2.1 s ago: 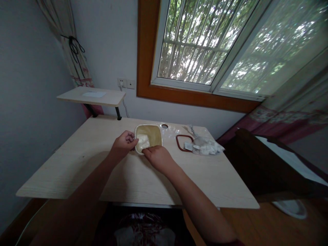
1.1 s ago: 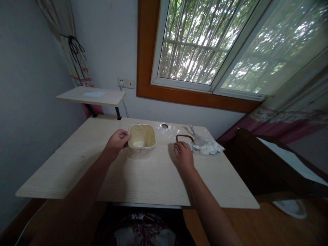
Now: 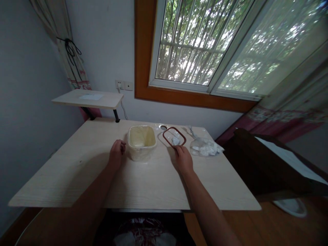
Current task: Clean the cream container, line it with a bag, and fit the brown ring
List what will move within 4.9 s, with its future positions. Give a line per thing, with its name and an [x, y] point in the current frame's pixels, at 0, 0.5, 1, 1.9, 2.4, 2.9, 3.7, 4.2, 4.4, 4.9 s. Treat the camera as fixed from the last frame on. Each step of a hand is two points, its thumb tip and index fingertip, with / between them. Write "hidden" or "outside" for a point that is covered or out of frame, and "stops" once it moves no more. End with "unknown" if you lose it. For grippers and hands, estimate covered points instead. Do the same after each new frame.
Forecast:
brown square ring: [174, 137] [166, 141] [165, 144] [165, 145] [165, 145] [165, 145] [171, 138] [168, 139] [166, 140] [165, 142]
left hand: [122, 142]/[125, 146] [125, 143]/[127, 144] [125, 147]/[125, 140] [150, 150]/[147, 148] [149, 148]/[146, 148] [132, 139]/[134, 134] [117, 131]/[120, 131] [140, 136]/[142, 131] [150, 148]/[155, 140] [151, 155]/[156, 149]
right hand: [176, 150]/[173, 146] [170, 154]/[166, 150] [167, 156]/[163, 153] [168, 157]/[163, 154] [168, 157]/[163, 154] [168, 156]/[164, 153] [173, 150]/[171, 147] [177, 152]/[173, 147] [175, 154]/[171, 149] [174, 156]/[171, 152]

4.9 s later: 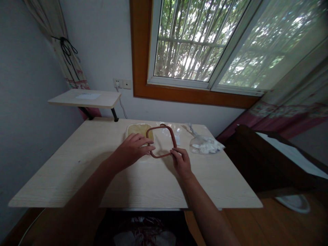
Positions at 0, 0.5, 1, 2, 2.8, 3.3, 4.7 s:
brown square ring: [161, 141] [158, 144] [165, 139] [138, 116] [141, 124] [143, 130] [141, 135]
left hand: [149, 154]/[154, 148] [146, 152]/[149, 151] [150, 151]/[159, 148] [123, 125]/[125, 124] [126, 131]/[129, 130] [126, 129]/[133, 128] [129, 133]/[132, 125]
right hand: [172, 154]/[169, 151] [172, 155]/[169, 150] [173, 154]/[171, 150] [176, 152]/[176, 147] [174, 152]/[171, 148] [160, 137]/[157, 126] [151, 143]/[149, 138]

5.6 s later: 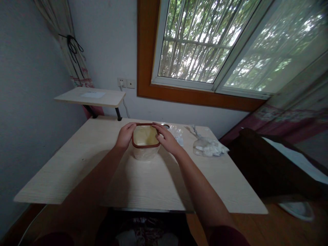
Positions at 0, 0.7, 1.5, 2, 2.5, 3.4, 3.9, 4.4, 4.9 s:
cream container lined with a clear bag: [146, 142] [153, 142] [156, 142] stops
brown square ring: [146, 135] [156, 133] [159, 135] [158, 135] [159, 135] [159, 121] [153, 121] [151, 123] [155, 129]
left hand: [137, 125]/[139, 124] [141, 134]/[142, 126] [148, 145]/[148, 136] [150, 148]/[149, 140] [148, 150]/[143, 132] [138, 136]/[139, 129] [145, 131]/[146, 129] [138, 123]/[140, 122] [143, 122]/[144, 120]
right hand: [158, 136]/[150, 126] [163, 127]/[162, 127] [158, 125]/[156, 124] [157, 125]/[155, 126] [158, 124]/[155, 124] [168, 120]/[166, 118] [165, 125]/[161, 120] [162, 133]/[158, 131] [166, 143]/[164, 139]

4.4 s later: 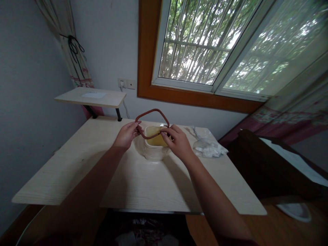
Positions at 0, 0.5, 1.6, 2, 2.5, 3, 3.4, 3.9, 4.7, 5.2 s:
brown square ring: [152, 124] [156, 130] [159, 135] stops
left hand: [139, 123]/[141, 123] [144, 123]/[145, 121] [148, 132]/[149, 126] [147, 134]/[150, 128] [147, 132]/[149, 126] [146, 133]/[149, 127] [146, 133]/[148, 128] [146, 133]/[149, 125] [146, 132]/[149, 126] [149, 147]/[145, 129]
right hand: [163, 134]/[159, 132] [167, 144]/[165, 139] [169, 146]/[170, 145] [170, 142]/[167, 138] [169, 140]/[165, 129] [168, 140]/[165, 131] [169, 140]/[165, 133] [170, 140]/[166, 132] [170, 140]/[165, 132] [168, 152]/[169, 131]

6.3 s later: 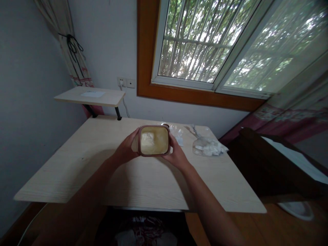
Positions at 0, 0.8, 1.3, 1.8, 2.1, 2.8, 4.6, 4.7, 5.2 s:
cream container lined with a clear bag: [154, 141] [153, 134] [155, 136] [155, 139] [152, 136] [148, 135] [147, 140] stops
brown square ring: [154, 141] [153, 134] [156, 136] [156, 139] [152, 136] [148, 134] [146, 140] stops
left hand: [145, 153]/[138, 128] [140, 142]/[142, 137] [143, 141]/[145, 137] [144, 141]/[146, 138] [142, 142]/[143, 137] [150, 153]/[153, 149] unknown
right hand: [158, 155]/[170, 131] [158, 149]/[161, 132] [159, 140]/[159, 139] [157, 144]/[161, 146] [155, 149]/[157, 144] [159, 150]/[153, 147] [160, 150]/[158, 143] stops

